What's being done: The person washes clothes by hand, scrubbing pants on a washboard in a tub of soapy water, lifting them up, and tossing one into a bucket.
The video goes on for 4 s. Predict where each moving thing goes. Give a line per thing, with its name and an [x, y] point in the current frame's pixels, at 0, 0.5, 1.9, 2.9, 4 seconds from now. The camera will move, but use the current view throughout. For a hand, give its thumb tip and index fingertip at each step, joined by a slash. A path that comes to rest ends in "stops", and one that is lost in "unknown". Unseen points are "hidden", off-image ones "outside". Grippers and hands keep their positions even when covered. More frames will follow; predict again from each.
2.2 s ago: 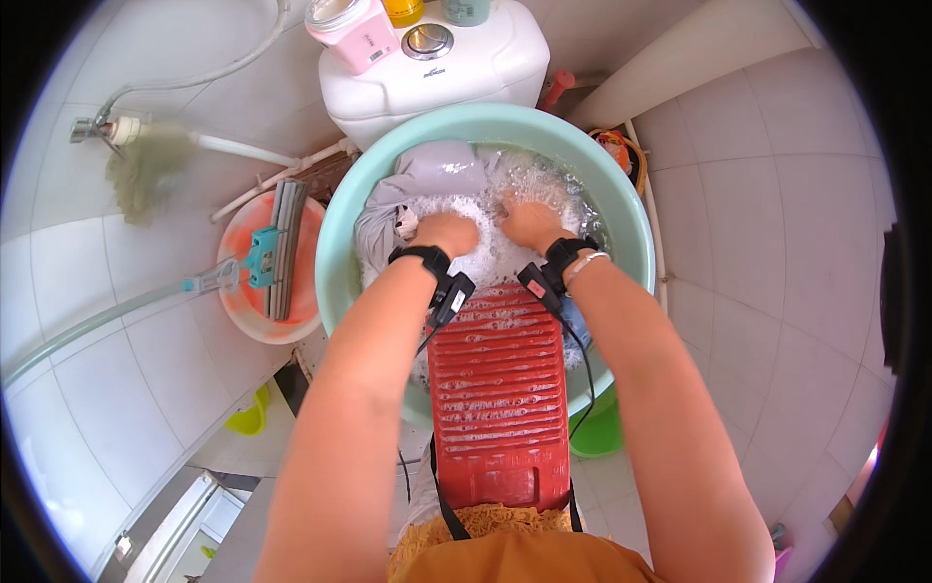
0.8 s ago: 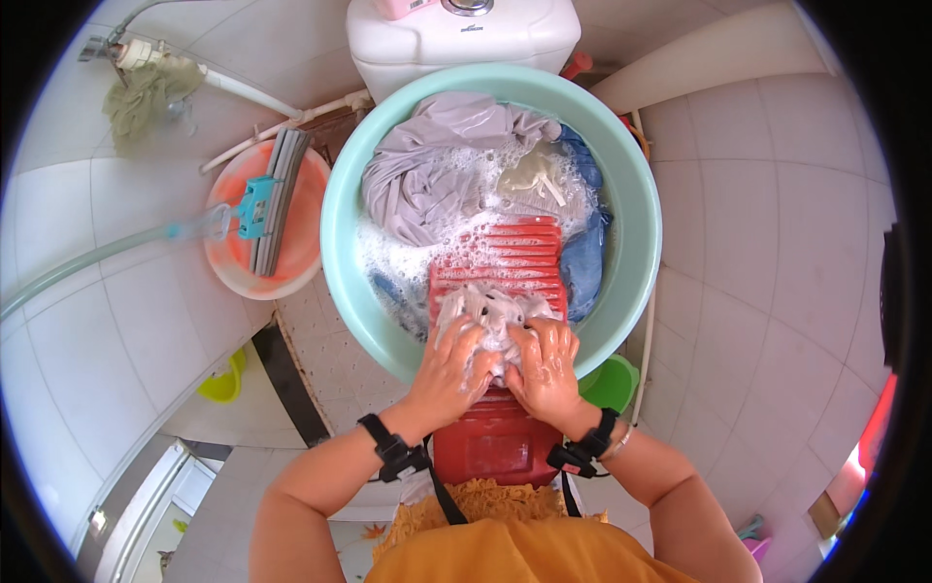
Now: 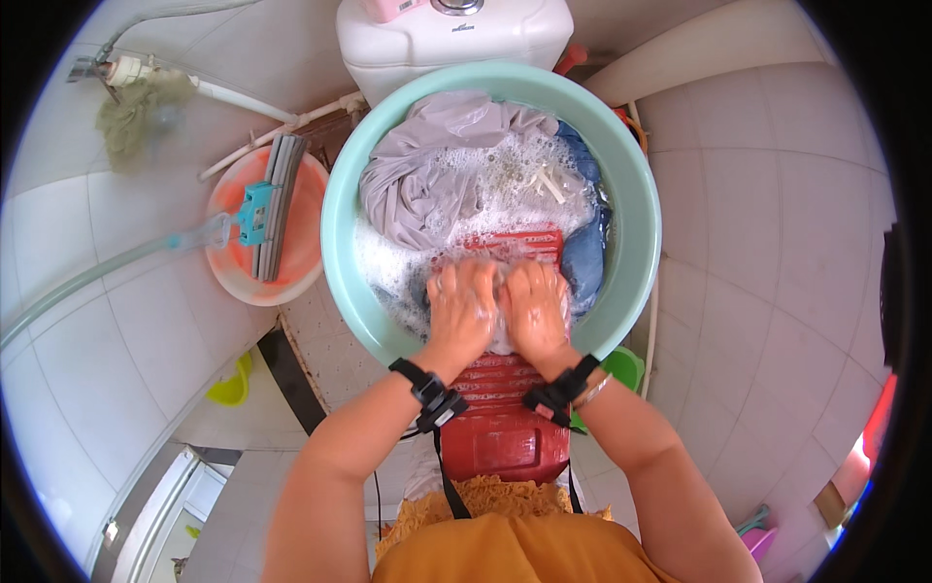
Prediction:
left hand: [491, 296]/[488, 272] [498, 292]/[492, 272] [500, 362]/[498, 330] [500, 321]/[491, 291] [501, 303]/[496, 275]
right hand: [501, 289]/[505, 273] [503, 286]/[512, 276] [512, 350]/[516, 328] [505, 310]/[508, 293] [514, 291]/[519, 273]

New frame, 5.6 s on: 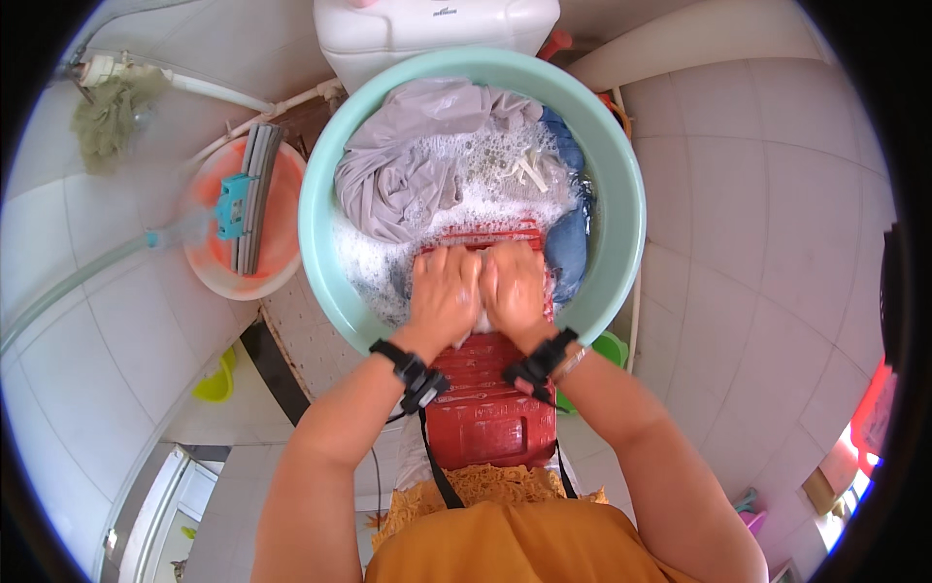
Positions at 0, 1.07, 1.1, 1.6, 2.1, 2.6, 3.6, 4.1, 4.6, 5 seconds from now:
pink polka-dot pants: [481, 291] [491, 296] [487, 289] [493, 324] [490, 328] [482, 308] [487, 327] [468, 313] [500, 383] [565, 453]
left hand: [482, 280]/[475, 260] [485, 309]/[474, 296] [485, 298]/[475, 284] [490, 347]/[488, 327] [488, 342]/[483, 314] [473, 290]/[469, 259] [488, 329]/[480, 328] [459, 280]/[464, 287] [455, 442]/[464, 342] [558, 495]/[558, 423]
right hand: [488, 256]/[492, 253] [479, 310]/[487, 285] [479, 295]/[486, 273] [501, 336]/[505, 325] [497, 335]/[495, 310] [490, 318]/[494, 306] [491, 331]/[487, 326] [494, 276]/[485, 281] [564, 342]/[515, 320] [570, 470]/[537, 442]

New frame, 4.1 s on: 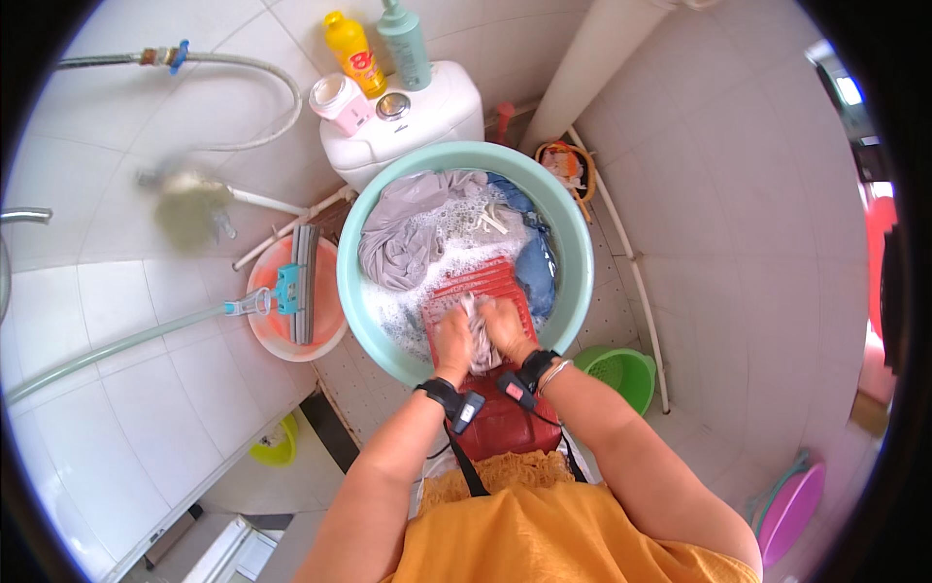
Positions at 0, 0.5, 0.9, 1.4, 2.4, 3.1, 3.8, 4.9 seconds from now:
pink polka-dot pants: [478, 332] [478, 352] [489, 353] [404, 538] outside [424, 573] hidden [471, 363]
left hand: [464, 306]/[472, 314] [444, 388]/[441, 317] [456, 346]/[460, 315] [451, 535]/[524, 516] unknown
right hand: [492, 300]/[489, 307] [525, 319]/[487, 310] [519, 389]/[494, 374] [579, 408]/[621, 305] unknown

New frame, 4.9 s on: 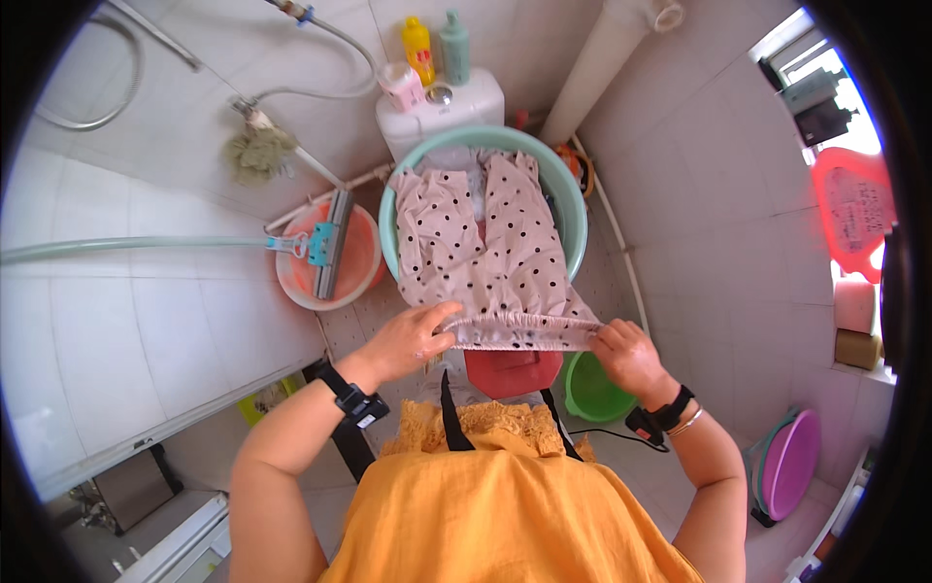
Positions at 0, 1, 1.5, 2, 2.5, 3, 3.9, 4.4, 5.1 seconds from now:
pink polka-dot pants: [488, 270] [483, 280] [495, 280] [482, 244] [430, 264] [436, 240] [479, 200] [483, 213] [486, 201]
left hand: [442, 343]/[449, 333] [482, 389]/[500, 379] [481, 381]/[499, 370] [508, 314]/[508, 270] [393, 350]/[387, 330] [405, 296]/[375, 244] [473, 220]/[470, 190] [469, 210]/[457, 204] [483, 212]/[465, 202]
right hand: [599, 357]/[596, 350] [535, 312]/[518, 296] [559, 345]/[553, 333] [536, 321]/[523, 289] [427, 252]/[430, 218] [472, 238]/[467, 217] [501, 210]/[492, 186] [491, 215]/[491, 216] [505, 199]/[503, 191]

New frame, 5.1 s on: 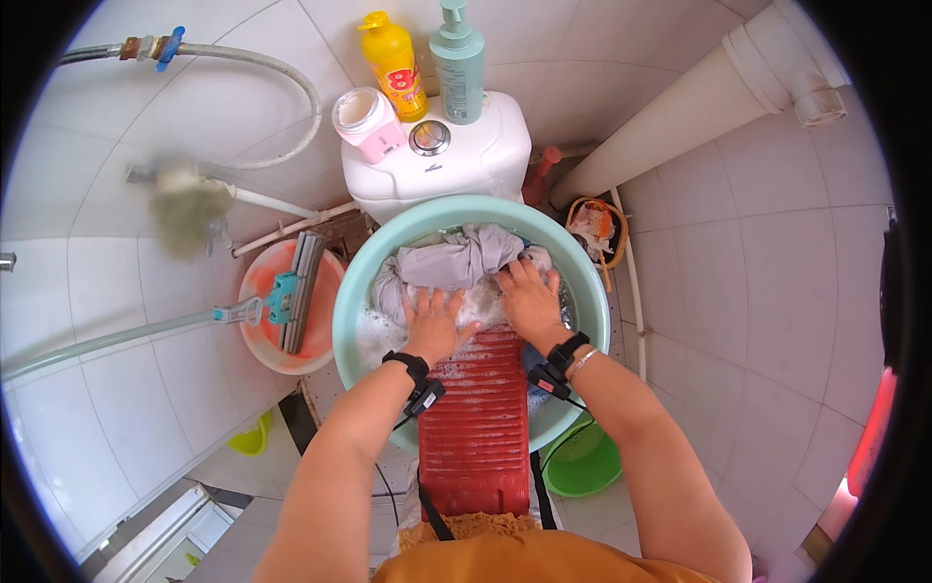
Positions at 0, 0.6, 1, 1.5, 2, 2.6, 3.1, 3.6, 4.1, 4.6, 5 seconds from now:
pink polka-dot pants: [484, 296] [494, 305] [484, 305] [450, 359] [468, 389] [479, 362] [476, 368] [478, 380] [482, 403] [484, 421] [475, 369]
left hand: [476, 315]/[457, 290] [459, 315]/[456, 315] [463, 314]/[452, 294] [479, 425]/[460, 386] [456, 366]/[455, 349] [480, 368]/[473, 340] [476, 367]/[471, 345] [478, 377]/[476, 359] [480, 400]/[475, 380] [482, 437]/[476, 416] [470, 361]/[469, 342]
right hand: [507, 298]/[508, 282] [493, 306]/[494, 307] [514, 302]/[501, 286] [465, 352]/[476, 313] [490, 382]/[479, 371] [488, 353]/[490, 343] [483, 351]/[488, 341] [481, 367]/[485, 354] [483, 392]/[488, 378] [481, 427]/[485, 412] [480, 386]/[481, 379]

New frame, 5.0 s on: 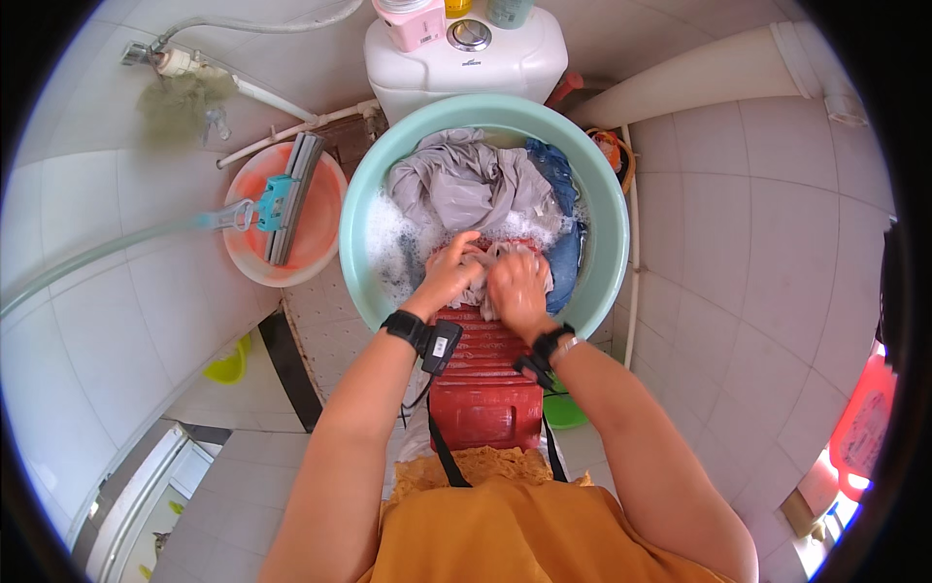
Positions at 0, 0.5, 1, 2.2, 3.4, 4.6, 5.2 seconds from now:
pink polka-dot pants: [488, 277] [491, 320] [492, 289] [489, 299] [493, 296] [406, 372] [260, 388]
left hand: [483, 267]/[482, 248] [494, 317]/[490, 310] [489, 256]/[487, 249] [493, 278]/[494, 272] [458, 250]/[480, 263] [412, 441]/[343, 402] [253, 396]/[262, 385]
right hand: [492, 295]/[495, 287] [497, 322]/[498, 320] [492, 278]/[493, 274] [495, 333]/[489, 308] [531, 264]/[514, 267] [425, 341]/[419, 298] [371, 373]/[359, 340]

